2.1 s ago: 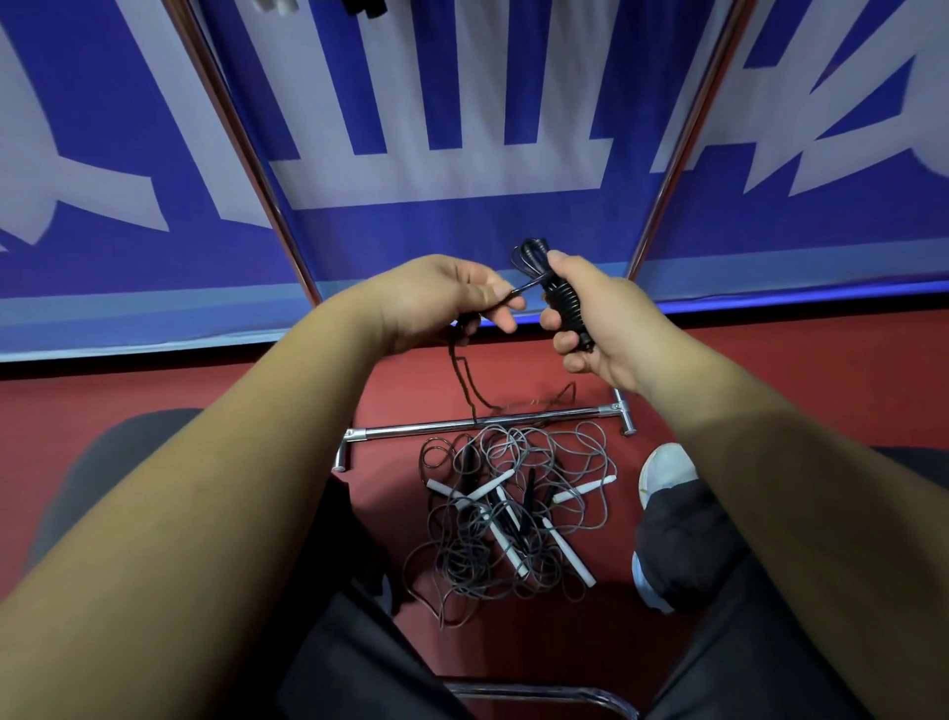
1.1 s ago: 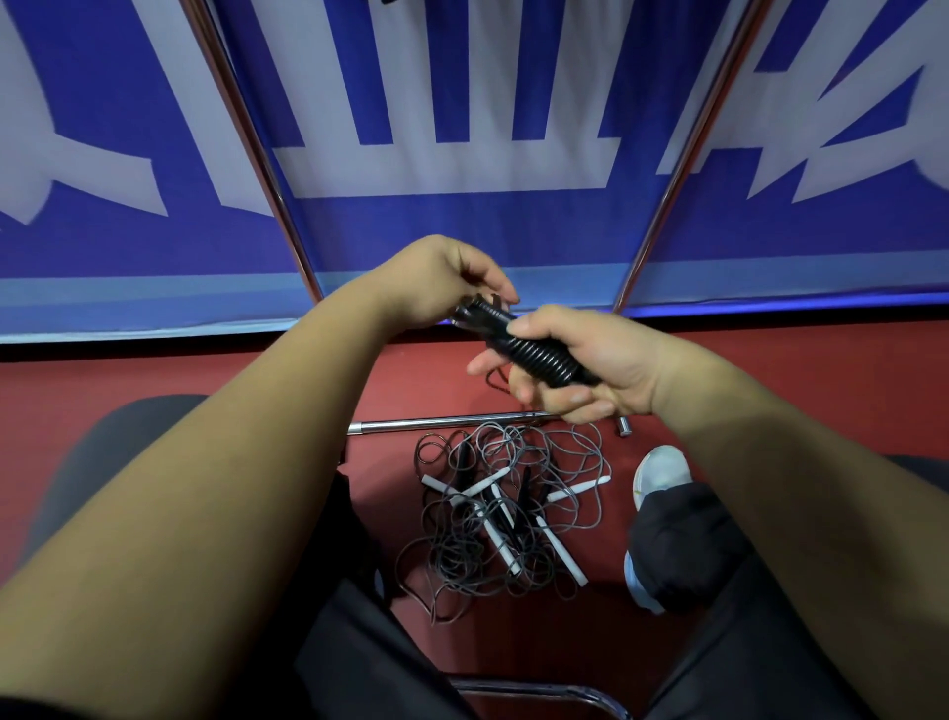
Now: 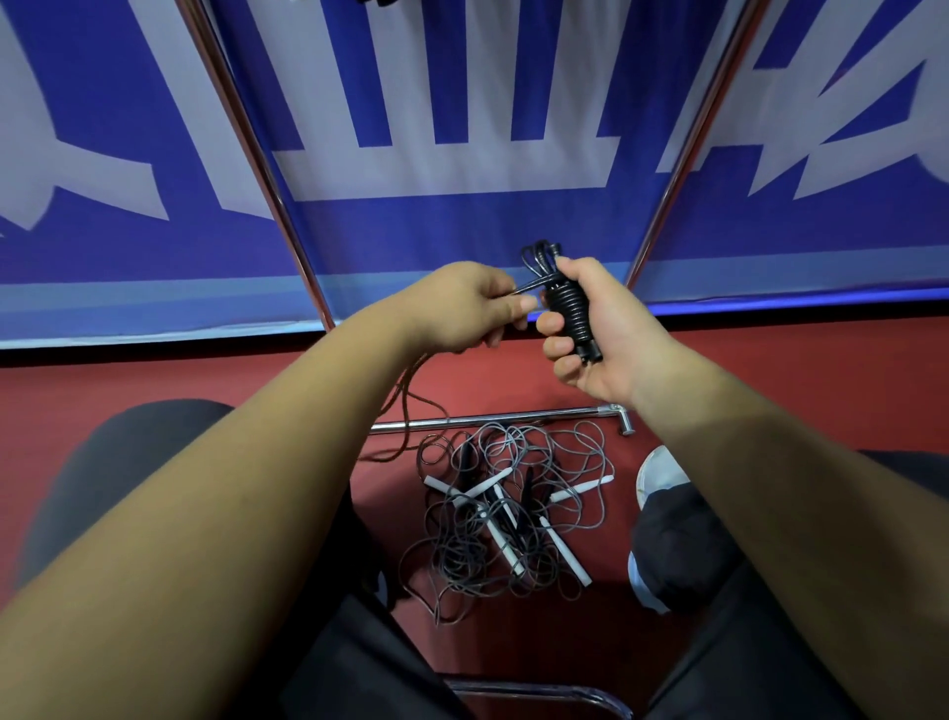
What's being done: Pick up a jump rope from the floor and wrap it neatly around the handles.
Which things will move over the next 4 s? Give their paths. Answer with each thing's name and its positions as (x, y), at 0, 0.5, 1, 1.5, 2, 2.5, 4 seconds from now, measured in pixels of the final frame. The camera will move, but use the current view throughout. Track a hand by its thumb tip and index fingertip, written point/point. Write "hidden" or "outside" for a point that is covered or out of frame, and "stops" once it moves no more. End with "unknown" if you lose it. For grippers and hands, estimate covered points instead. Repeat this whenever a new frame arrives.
black jump rope: (569, 309) (564, 301) (536, 368) (529, 375) (534, 361) (539, 360) (557, 320)
left hand: (527, 298)/(509, 325) (506, 313)/(500, 329) (500, 313)/(511, 312) (496, 310)/(512, 297) (484, 302)/(496, 295) (496, 314)/(509, 306) (526, 262)/(531, 282)
right hand: (552, 261)/(546, 298) (545, 262)/(532, 309) (501, 329)/(465, 361) (489, 354)/(486, 380) (501, 344)/(492, 364) (510, 332)/(513, 357) (535, 278)/(530, 305)

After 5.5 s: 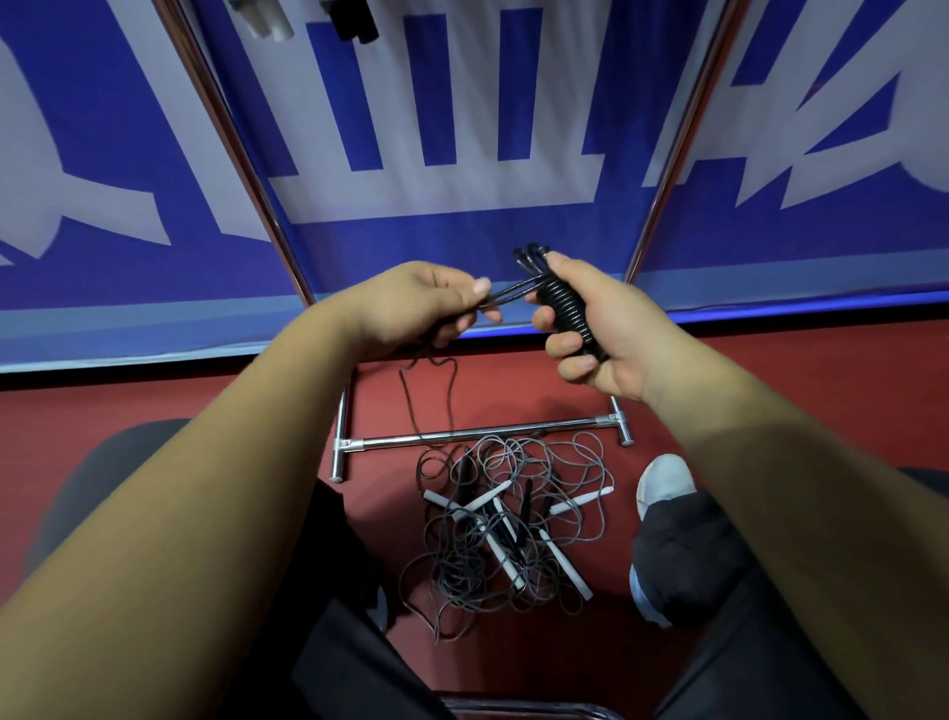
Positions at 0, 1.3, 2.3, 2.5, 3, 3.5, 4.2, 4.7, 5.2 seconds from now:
black jump rope: (564, 307) (536, 362) (537, 342) (527, 362) (516, 412) (538, 369) (547, 348) (526, 372) (515, 410)
left hand: (489, 277)/(491, 316) (460, 355)/(473, 342) (476, 370)/(489, 351) (477, 367)/(476, 360) (494, 341)/(507, 327) (488, 358)/(490, 325) (502, 325)/(495, 353) (483, 386)/(486, 380) (484, 360)/(500, 350)
right hand: (546, 257)/(530, 299) (512, 336)/(522, 355) (516, 306)/(502, 351) (500, 331)/(492, 380) (476, 387)/(490, 408) (508, 355)/(514, 355) (536, 297)/(517, 337) (507, 327)/(491, 385) (482, 369)/(485, 449)

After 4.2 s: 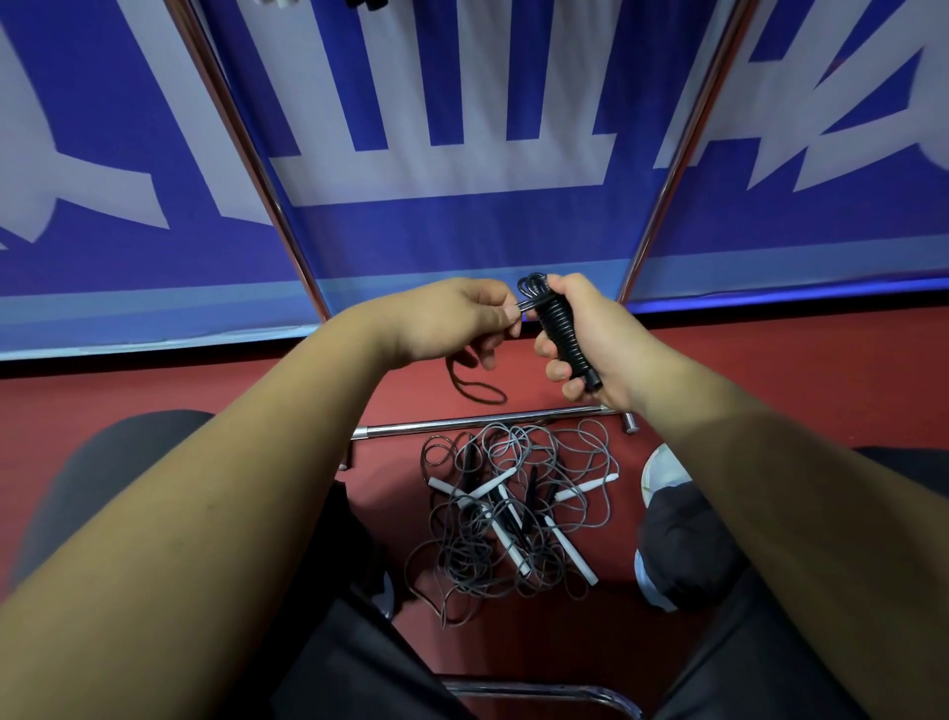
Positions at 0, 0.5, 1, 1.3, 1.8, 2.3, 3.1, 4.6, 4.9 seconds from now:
black jump rope: (560, 333) (539, 357) (528, 396) (529, 392) (548, 358) (544, 350) (557, 339) (539, 372) (546, 355)
left hand: (515, 309)/(508, 337) (494, 371)/(498, 366) (495, 345)/(512, 335) (503, 325)/(511, 316) (504, 324)/(513, 313) (508, 337)/(499, 345) (497, 351)/(502, 341) (496, 341)/(515, 312) (498, 290)/(473, 283)
right hand: (550, 280)/(529, 321) (520, 311)/(503, 370) (495, 354)/(499, 434) (498, 342)/(497, 400) (539, 300)/(514, 346) (536, 296)/(522, 328) (534, 285)/(522, 339) (520, 301)/(499, 351) (537, 291)/(519, 332)

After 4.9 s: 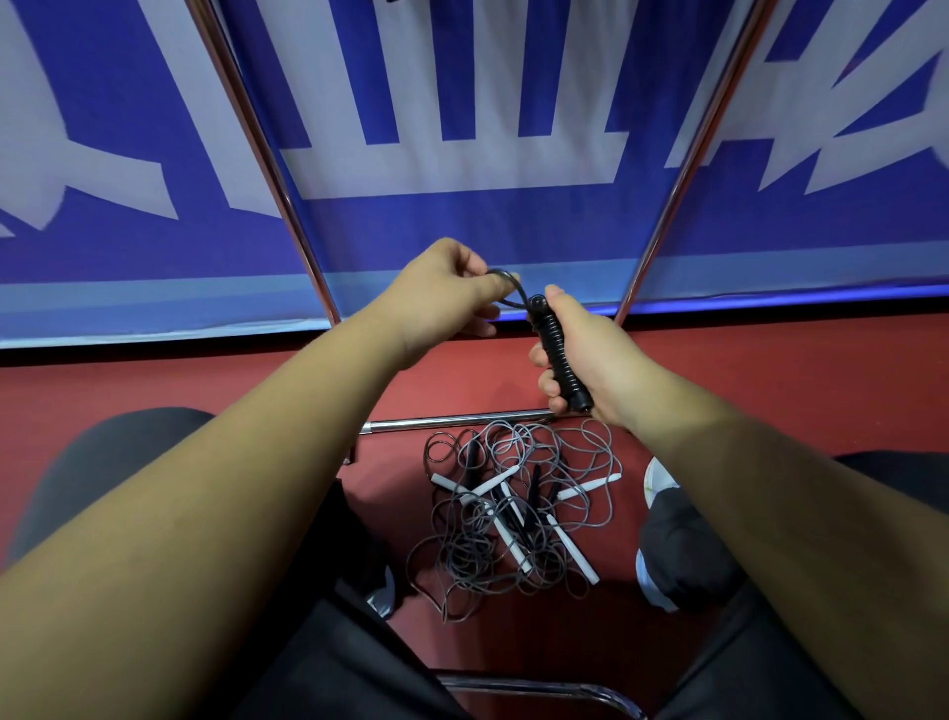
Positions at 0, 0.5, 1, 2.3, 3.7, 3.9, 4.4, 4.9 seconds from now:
left hand: (510, 286)/(484, 280) (514, 271)/(503, 272) (485, 291)/(495, 298) (496, 313)/(511, 307) (497, 332)/(494, 323) (496, 320)/(496, 313) stops
right hand: (548, 288)/(528, 329) (552, 289)/(533, 321) (532, 303)/(518, 342) (537, 303)/(518, 341) (526, 312)/(517, 340) (530, 302)/(518, 329) (534, 302)/(521, 334) (527, 307)/(519, 338)

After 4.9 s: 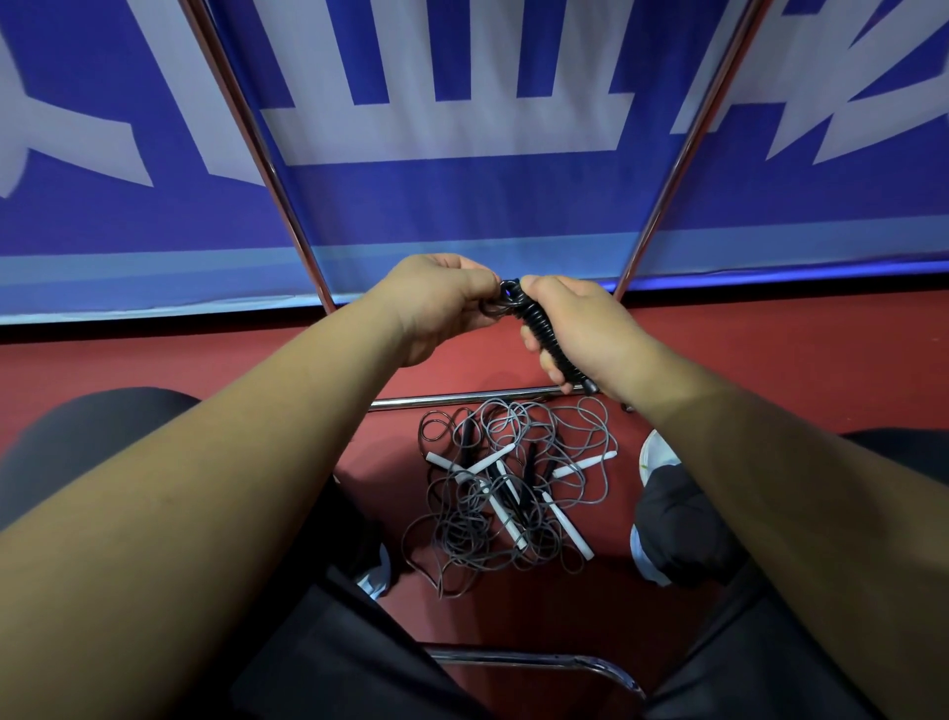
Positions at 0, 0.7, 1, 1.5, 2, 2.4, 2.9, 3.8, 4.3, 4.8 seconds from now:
black jump rope: (547, 336) (558, 333) (558, 340) (552, 342) (553, 342) (554, 322) (552, 331) (561, 329) (565, 321) (566, 329)
left hand: (495, 293)/(497, 288) (507, 284)/(506, 283) (505, 296)/(509, 291) (512, 295)/(514, 298) (496, 295)/(506, 273) (502, 293)/(517, 274) (500, 298)/(502, 285) (511, 285)/(514, 274) (512, 272)/(522, 260) (525, 287)/(528, 267)
right hand: (527, 279)/(518, 312) (540, 273)/(527, 315) (537, 279)/(518, 321) (532, 285)/(524, 313) (534, 283)/(531, 337) (541, 262)/(535, 319) (527, 268)/(513, 305) (538, 266)/(526, 319) (545, 257)/(533, 309) (549, 263)/(534, 315)

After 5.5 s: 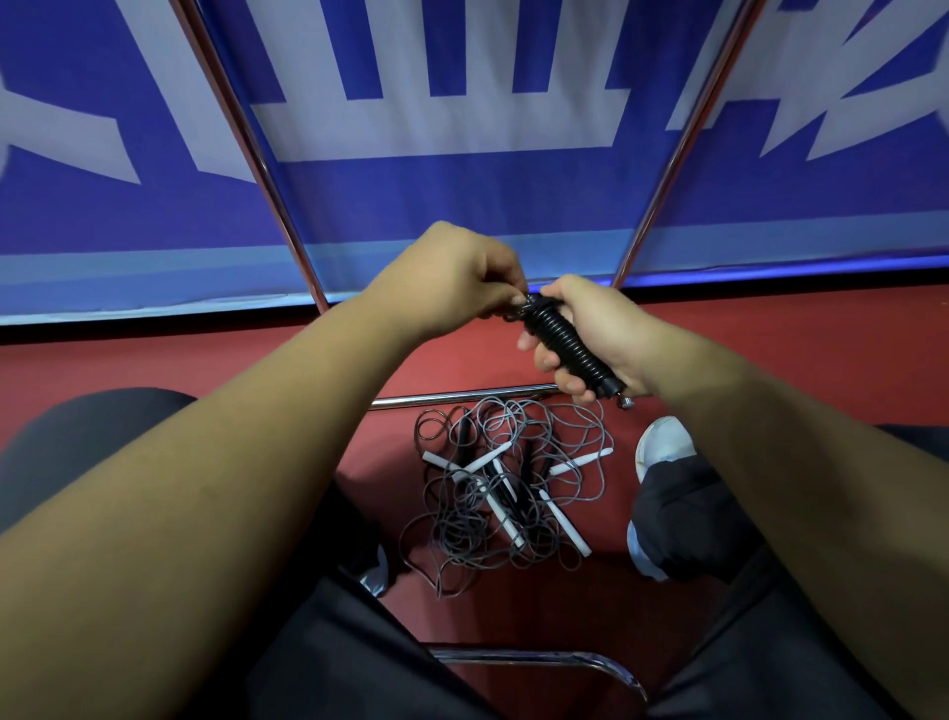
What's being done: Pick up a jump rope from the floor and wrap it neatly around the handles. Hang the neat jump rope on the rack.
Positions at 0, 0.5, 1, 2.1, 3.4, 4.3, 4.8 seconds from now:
black jump rope: (569, 346) (566, 355) (530, 339) outside outside hidden hidden
left hand: (513, 293)/(518, 297) (512, 302)/(520, 308) (473, 249)/(480, 264) outside outside (452, 391)/(453, 403) (466, 443)/(469, 435)
right hand: (543, 293)/(525, 349) (532, 309)/(515, 365) (509, 277)/(505, 332) outside outside (525, 391)/(523, 403) (529, 439)/(535, 446)

